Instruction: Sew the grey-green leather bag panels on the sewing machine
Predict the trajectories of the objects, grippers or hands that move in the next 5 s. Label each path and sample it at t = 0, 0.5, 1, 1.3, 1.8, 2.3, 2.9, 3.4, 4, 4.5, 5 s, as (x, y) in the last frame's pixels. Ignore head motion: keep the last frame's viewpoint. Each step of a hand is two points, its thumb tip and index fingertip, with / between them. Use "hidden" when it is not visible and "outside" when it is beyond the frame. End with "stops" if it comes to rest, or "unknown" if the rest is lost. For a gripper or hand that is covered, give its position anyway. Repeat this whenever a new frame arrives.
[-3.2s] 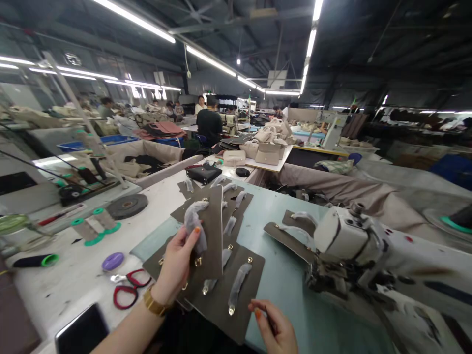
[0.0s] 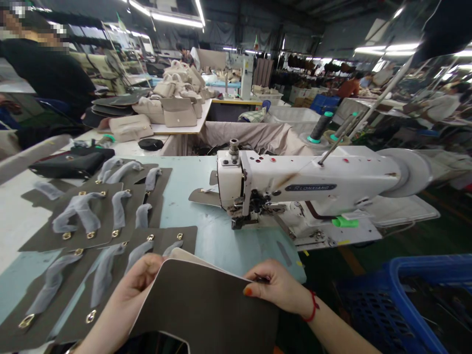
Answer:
grey-green leather panel with wrapped handle: (205, 308) (210, 311) (212, 317) (214, 316) (216, 319) (216, 329) (215, 331) (212, 329) (217, 325) (224, 318) (213, 262)
small dark thread snips: (262, 278) (262, 282) (265, 294) (259, 291) (251, 288) (245, 291) (239, 293) (238, 293) (239, 287) (245, 274) (274, 271)
left hand: (170, 279)/(166, 272) (173, 281)/(176, 282) (178, 283)/(177, 292) (178, 286)/(178, 294) (186, 295)/(186, 299) (192, 303)/(195, 309) (199, 308)/(203, 316) (202, 308)/(208, 317) (213, 299)/(214, 310) (218, 287)/(223, 293) (208, 293)/(219, 283)
right hand: (245, 292)/(241, 293) (248, 296)/(245, 302) (246, 305)/(245, 310) (240, 302)/(240, 307) (230, 297)/(225, 301) (221, 298)/(217, 302) (213, 298)/(204, 302) (209, 299)/(197, 298) (216, 285)/(211, 295) (226, 269)/(232, 284) (263, 267)/(257, 277)

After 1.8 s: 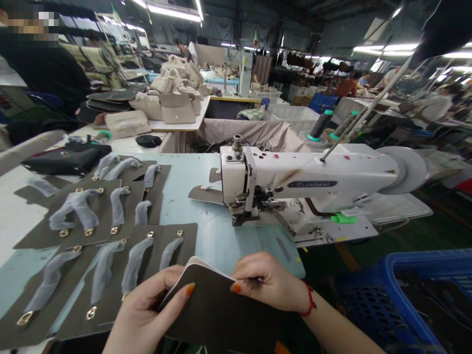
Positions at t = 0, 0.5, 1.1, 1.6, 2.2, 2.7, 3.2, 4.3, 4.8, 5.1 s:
grey-green leather panel with wrapped handle: (220, 313) (221, 321) (221, 323) (219, 321) (222, 318) (228, 311) (217, 257) (209, 205) (214, 199) (217, 200)
small dark thread snips: (254, 282) (249, 285) (243, 286) (242, 286) (242, 281) (248, 269) (275, 266) (237, 236) (240, 225) (241, 225)
left hand: (190, 290)/(189, 294) (196, 297)/(199, 303) (203, 302)/(207, 310) (207, 302)/(213, 310) (217, 293)/(218, 304) (222, 281)/(227, 287) (211, 288)/(222, 278) (223, 221)/(222, 218) (229, 208)/(228, 209) (229, 209)/(229, 207)
right hand: (234, 291)/(229, 296) (226, 292)/(221, 296) (218, 292)/(208, 296) (214, 293)/(202, 292) (220, 280)/(215, 290) (229, 264)/(235, 279) (264, 263)/(258, 272) (229, 231)/(229, 250) (233, 219)/(230, 231) (235, 219)/(230, 234)

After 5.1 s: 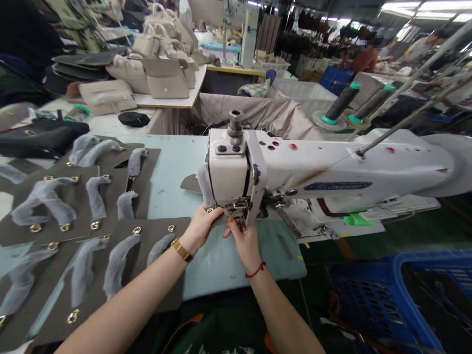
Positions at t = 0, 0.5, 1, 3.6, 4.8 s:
grey-green leather panel with wrapped handle: (211, 195) (212, 194) (210, 192) (192, 232) (192, 232)
grey-green leather panel with wrapped handle: (191, 183) (191, 183) (191, 183) (207, 192) (219, 101)
small dark thread snips: (240, 225) (241, 226) (240, 223) (255, 254) (256, 248)
left hand: (225, 206)/(226, 203) (225, 216)/(223, 218) (224, 212)/(222, 216) (200, 180)/(206, 180) (192, 254)/(203, 248)
right hand: (232, 219)/(226, 235) (231, 219)/(224, 233) (231, 216)/(224, 233) (253, 252)/(248, 252) (246, 241)/(243, 246)

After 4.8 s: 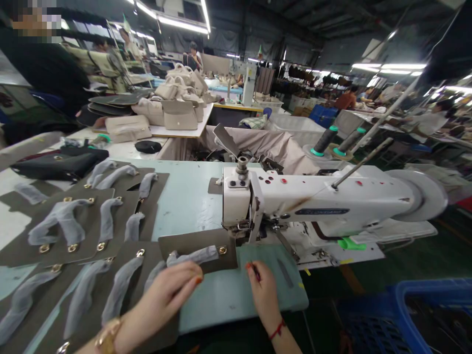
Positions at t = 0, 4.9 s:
grey-green leather panel with wrapped handle: (198, 252) (197, 238)
small dark thread snips: (256, 271) (241, 249)
left hand: (196, 275)/(207, 269) (227, 240)/(218, 255)
right hand: (247, 264)/(243, 269) (232, 242)/(232, 257)

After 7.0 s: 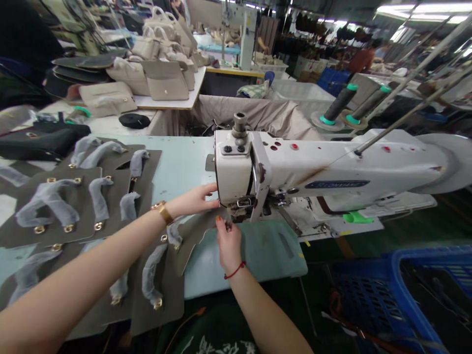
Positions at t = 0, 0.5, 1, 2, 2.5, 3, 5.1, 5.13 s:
grey-green leather panel with wrapped handle: (193, 228) (195, 238) (210, 256) (227, 262) (227, 269) (226, 271) (215, 226) (215, 226)
small dark thread snips: (228, 226) (231, 226) (241, 229) (249, 249) (246, 257) (246, 256) (246, 223) (247, 222)
right hand: (219, 216)/(218, 231) (220, 220)/(222, 231) (229, 224)/(230, 233) (237, 246)/(237, 256) (233, 251)/(230, 255) (234, 251)/(238, 264) (235, 218)/(233, 226) (235, 217)/(234, 226)

